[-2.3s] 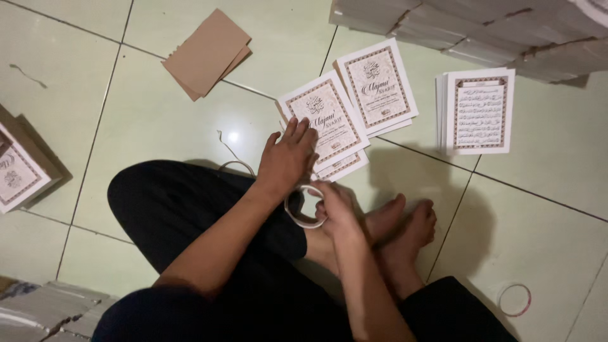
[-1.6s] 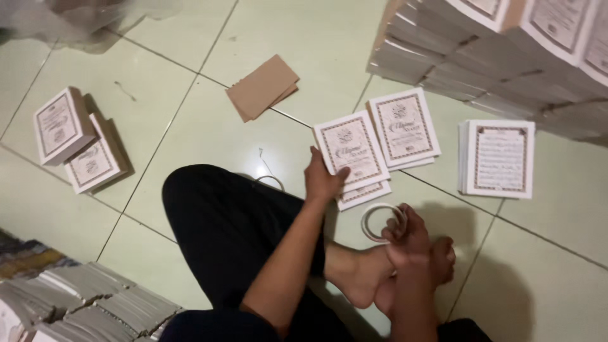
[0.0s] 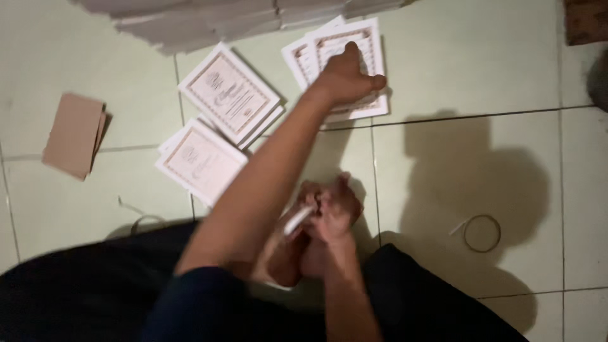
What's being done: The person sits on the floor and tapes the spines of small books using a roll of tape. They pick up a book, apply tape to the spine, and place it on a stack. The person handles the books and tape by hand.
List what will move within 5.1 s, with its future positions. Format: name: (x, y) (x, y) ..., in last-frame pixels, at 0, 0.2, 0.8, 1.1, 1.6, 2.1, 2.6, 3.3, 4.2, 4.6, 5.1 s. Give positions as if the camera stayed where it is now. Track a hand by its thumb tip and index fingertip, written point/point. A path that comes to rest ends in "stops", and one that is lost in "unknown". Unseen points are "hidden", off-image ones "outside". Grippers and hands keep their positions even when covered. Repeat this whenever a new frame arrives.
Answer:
roll of white tape: (298, 220) (274, 204) (198, 228) (194, 209) (182, 210) (201, 215) (211, 223) (229, 225) (232, 225) stops
left hand: (379, 88)/(358, 60) (324, 139)/(312, 125) (190, 209)/(190, 199) (196, 208)/(198, 192) (185, 214)/(186, 190) (184, 206)/(185, 200) (184, 196)/(187, 194) (161, 171)/(161, 170) (157, 166)/(159, 165) stops
right hand: (334, 192)/(332, 184) (302, 185)/(282, 179) (189, 222)/(192, 201) (184, 220)/(188, 197) (166, 223)/(177, 195) (203, 214)/(212, 207) (208, 216)/(215, 208) (225, 213)/(230, 213) (227, 212)/(234, 212) (231, 214)/(233, 212) (233, 214)/(233, 215)

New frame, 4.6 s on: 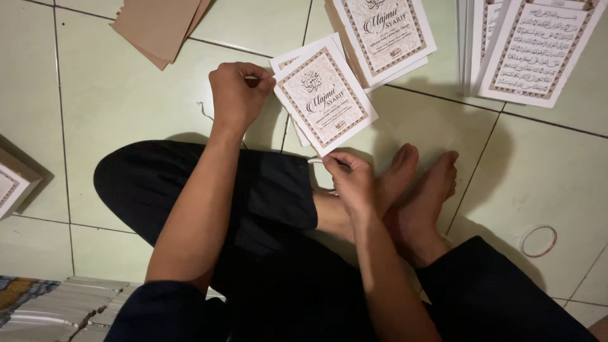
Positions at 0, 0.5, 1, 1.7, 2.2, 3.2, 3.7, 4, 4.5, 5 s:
roll of white tape: (324, 176) (324, 177) (326, 180) (325, 179) (334, 182) (316, 195) (295, 190) (306, 184) (333, 150) (342, 135)
small white book with ornate border: (322, 97) (322, 97) (322, 97) (321, 98) (329, 100) (537, 42) (532, 40) (546, 43) stops
small white book with ornate border: (283, 63) (283, 63) (283, 63) (283, 63) (283, 63) (283, 63) (283, 63) (283, 63) (314, 84) (293, 51)
left hand: (269, 86)/(271, 83) (271, 87)/(274, 87) (271, 86)/(269, 94) (310, 117)/(280, 111) (326, 116)/(294, 103) (564, 84)/(596, 42) (543, 104)/(580, 69) (527, 125)/(573, 74) (295, 107)/(271, 60) (287, 103)/(277, 67)
right hand: (326, 162)/(326, 160) (326, 162)/(324, 162) (324, 163)/(323, 161) (327, 174)/(324, 171) (349, 179)/(345, 170) (447, 167)/(435, 160) (434, 170)/(424, 163) (424, 166)/(416, 163) (344, 141)/(351, 135) (335, 129)/(339, 120)

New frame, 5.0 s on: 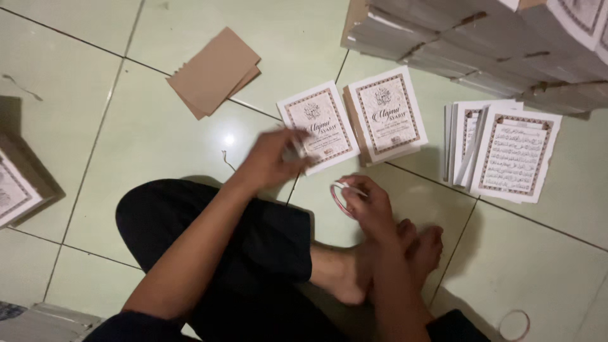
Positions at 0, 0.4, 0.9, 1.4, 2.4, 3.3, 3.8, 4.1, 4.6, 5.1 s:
roll of white tape: (348, 199) (327, 187) (324, 178) (313, 194) (311, 199) (308, 215) stops
left hand: (307, 166)/(304, 136) (327, 181)/(328, 165) (317, 184)/(326, 156) (302, 172)/(305, 167) (293, 122)/(292, 124) (277, 111)/(282, 108) (275, 114)/(281, 113) (275, 112)/(282, 113) (280, 111)/(283, 114) (283, 111)/(283, 112)
right hand: (343, 193)/(347, 186) (319, 185)/(324, 169) (312, 189)/(329, 157) (311, 183)/(312, 183) (318, 187)/(321, 185) (317, 194)/(316, 197) (318, 196)/(314, 197) (318, 195)/(316, 198) (315, 192)/(313, 198) (315, 190)/(313, 197)

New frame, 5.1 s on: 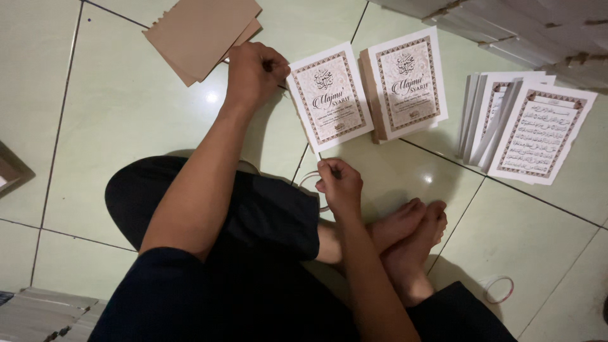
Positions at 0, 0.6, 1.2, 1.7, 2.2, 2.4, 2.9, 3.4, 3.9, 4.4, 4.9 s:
roll of white tape: (316, 191) (315, 191) (312, 192) (303, 188) (329, 204) (334, 200) (332, 202) (331, 200) (332, 199) (350, 201) (352, 204)
small white book with ornate border: (330, 97) (330, 97) (330, 97) (330, 97) (330, 97) (330, 97) (329, 99) (330, 94) (304, 117) (322, 130) (310, 141)
left hand: (287, 75)/(289, 76) (316, 145)/(298, 87) (317, 156)/(299, 85) (317, 154)/(299, 84) (311, 147)/(299, 89) (313, 148)/(299, 89) (332, 125)/(279, 99) (313, 109)/(296, 94) (319, 132)/(311, 107) (350, 168)/(345, 140) (324, 159)/(307, 124)
right hand: (323, 167)/(320, 175) (321, 161)/(322, 181) (319, 162)/(316, 161) (313, 164)/(315, 168) (345, 184)/(347, 190) (352, 185)/(351, 189) (351, 186)/(349, 187) (352, 186)/(351, 187) (357, 188)/(352, 185) (365, 197)/(365, 186) (364, 193)/(363, 184)

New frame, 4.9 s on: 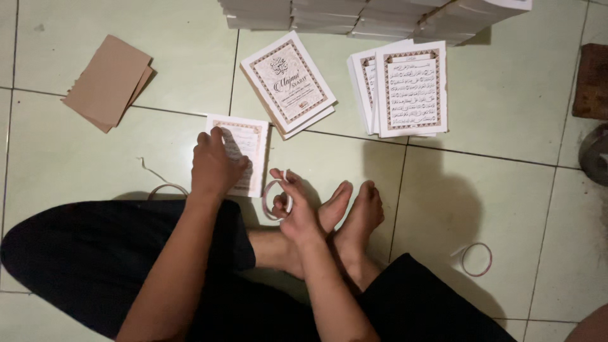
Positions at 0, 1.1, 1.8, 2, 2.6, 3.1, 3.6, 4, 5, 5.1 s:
roll of white tape: (276, 199) (325, 190) (324, 198) (324, 199) (322, 197) (319, 199) (320, 167) (310, 152) (298, 161) (274, 173)
small white book with ornate border: (235, 156) (244, 187) (434, 85) (422, 95) (419, 90) stops
small stack of Majmu Syarif books: (289, 82) (289, 82) (289, 82) (289, 82) (287, 78) (277, 107) (264, 116) (269, 117) (275, 98) (275, 98)
left hand: (245, 167)/(220, 139) (266, 184)/(267, 165) (479, 55)/(466, 60) (461, 64)/(451, 55) (328, 130)/(342, 87) (312, 152)/(320, 136) (282, 178)/(240, 117) (265, 169)/(252, 134) (263, 162)/(255, 135) (264, 164)/(268, 150)
right hand: (282, 186)/(285, 180) (361, 187)/(342, 167) (353, 185)/(339, 177) (349, 185)/(336, 178) (356, 187)/(336, 175) (355, 185)/(334, 173) (336, 146)/(327, 145) (283, 141)/(307, 136) (291, 165)/(295, 154) (276, 170)/(279, 158)

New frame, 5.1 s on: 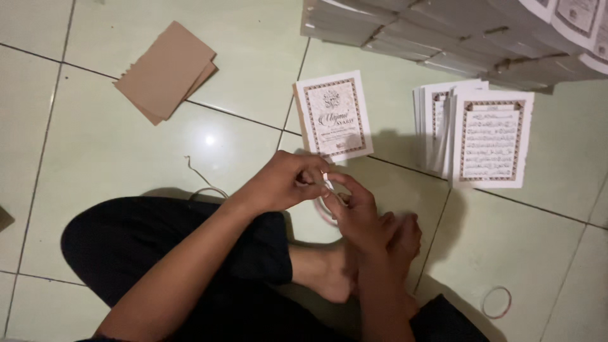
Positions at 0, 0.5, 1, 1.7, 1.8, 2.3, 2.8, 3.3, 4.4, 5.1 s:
roll of white tape: (330, 199) (326, 174) (326, 172) (314, 182) (311, 182) (305, 183) (306, 196) (303, 197) stops
left hand: (325, 192)/(330, 177) (322, 175)/(325, 152) (324, 175)/(327, 171) (319, 150)/(316, 143) (317, 150)/(315, 136) (302, 124)/(310, 123) (294, 82)/(295, 88) (291, 84)/(293, 90) (297, 84)/(301, 88) (293, 87)/(295, 82)
right hand: (329, 196)/(331, 180) (314, 184)/(327, 158) (315, 180)/(325, 157) (325, 166)/(324, 167) (322, 166)/(320, 165) (319, 164)/(325, 154) (319, 179)/(318, 179) stops

